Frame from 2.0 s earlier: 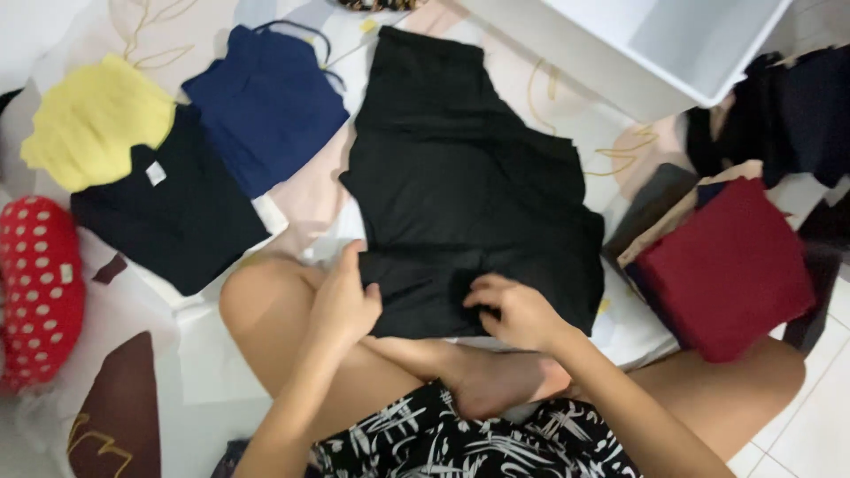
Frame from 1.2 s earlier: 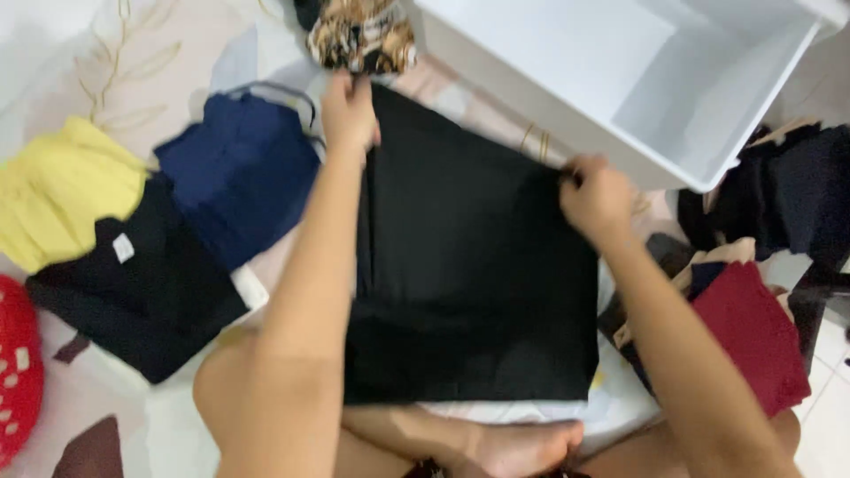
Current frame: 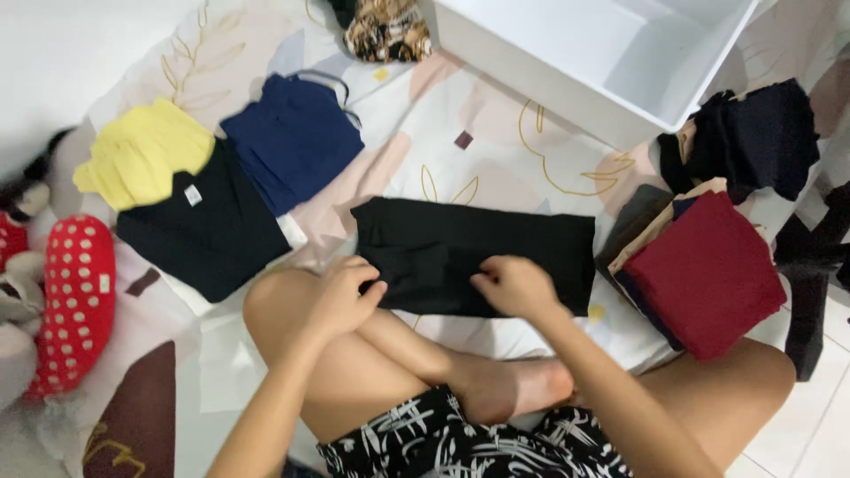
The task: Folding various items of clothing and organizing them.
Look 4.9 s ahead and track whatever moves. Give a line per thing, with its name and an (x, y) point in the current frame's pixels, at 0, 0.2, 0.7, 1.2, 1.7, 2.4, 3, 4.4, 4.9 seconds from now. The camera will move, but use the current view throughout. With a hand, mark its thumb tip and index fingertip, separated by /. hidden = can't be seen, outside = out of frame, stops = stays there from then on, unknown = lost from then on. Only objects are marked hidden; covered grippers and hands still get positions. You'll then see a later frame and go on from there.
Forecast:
black sleeveless top: (474, 255) (475, 251) (473, 257) (486, 258) (469, 262) (474, 265) (708, 269) (722, 354) (699, 277)
left hand: (381, 282)/(375, 274) (383, 262)/(377, 258) (388, 255)/(379, 235) (478, 277)/(472, 256) (436, 257)/(449, 256) (454, 263)/(482, 262) (679, 203)/(688, 213) (666, 231)/(653, 251) (654, 227)/(676, 183)
right hand: (479, 281)/(489, 275) (450, 272)/(464, 264) (525, 266)/(535, 258) (566, 274)/(567, 258) (462, 277)/(469, 239) (510, 323)/(514, 298) (758, 303)/(806, 290) (833, 381)/outside (745, 303)/(797, 287)

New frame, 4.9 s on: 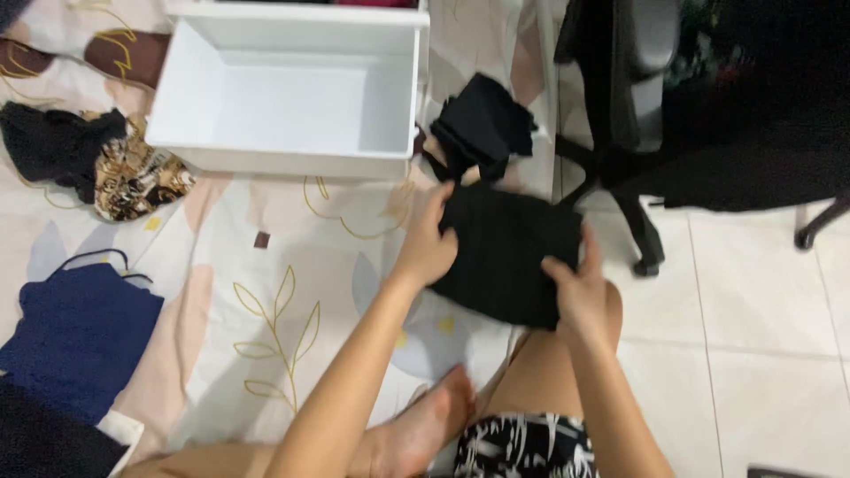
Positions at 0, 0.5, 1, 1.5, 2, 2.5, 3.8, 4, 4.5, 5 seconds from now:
black sleeveless top: (506, 254) (497, 243) (488, 239) (508, 250) (514, 241) stops
gold and black patterned top: (138, 178) (138, 178) (138, 178) (138, 178) (156, 171) (232, 339) (317, 348) (289, 370) (115, 426) (28, 379)
left hand: (449, 233)/(446, 188) (482, 277)/(466, 227) (473, 282)/(440, 245) (298, 267)/(287, 246) (202, 207)/(193, 192) (243, 297)/(279, 296) (271, 364)/(265, 351) (237, 338)/(237, 346) outside outside
right hand: (541, 260)/(574, 222) (525, 262)/(562, 225) (450, 252)/(464, 216) (490, 255)/(500, 218) (422, 299)/(419, 280) (320, 325)/(319, 310) (388, 331)/(383, 312) (381, 284)/(383, 274) (371, 249)/(370, 218) (393, 74)/(358, 29)

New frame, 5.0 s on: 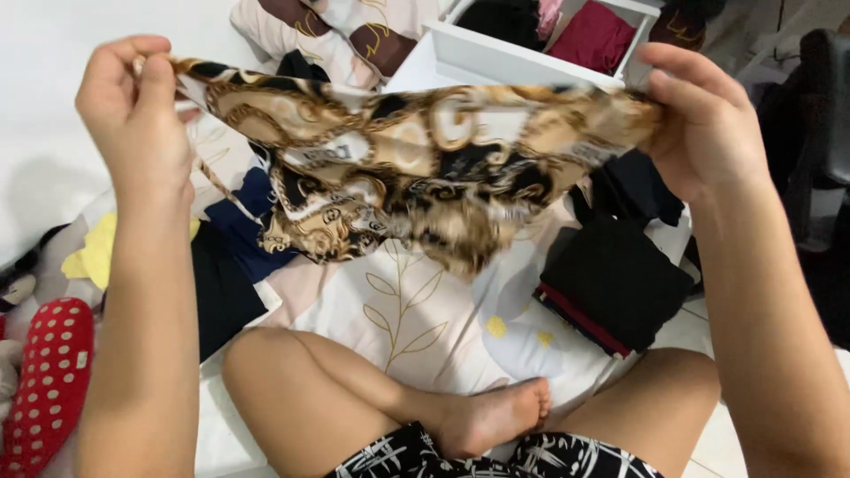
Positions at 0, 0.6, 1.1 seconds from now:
gold and black patterned top: (405, 162) (476, 237) (424, 169)
left hand: (166, 61)/(172, 48) (470, 172)/(451, 117) (288, 111)/(310, 97)
right hand: (653, 82)/(640, 55) (478, 157)/(474, 137) (504, 96)/(512, 79)

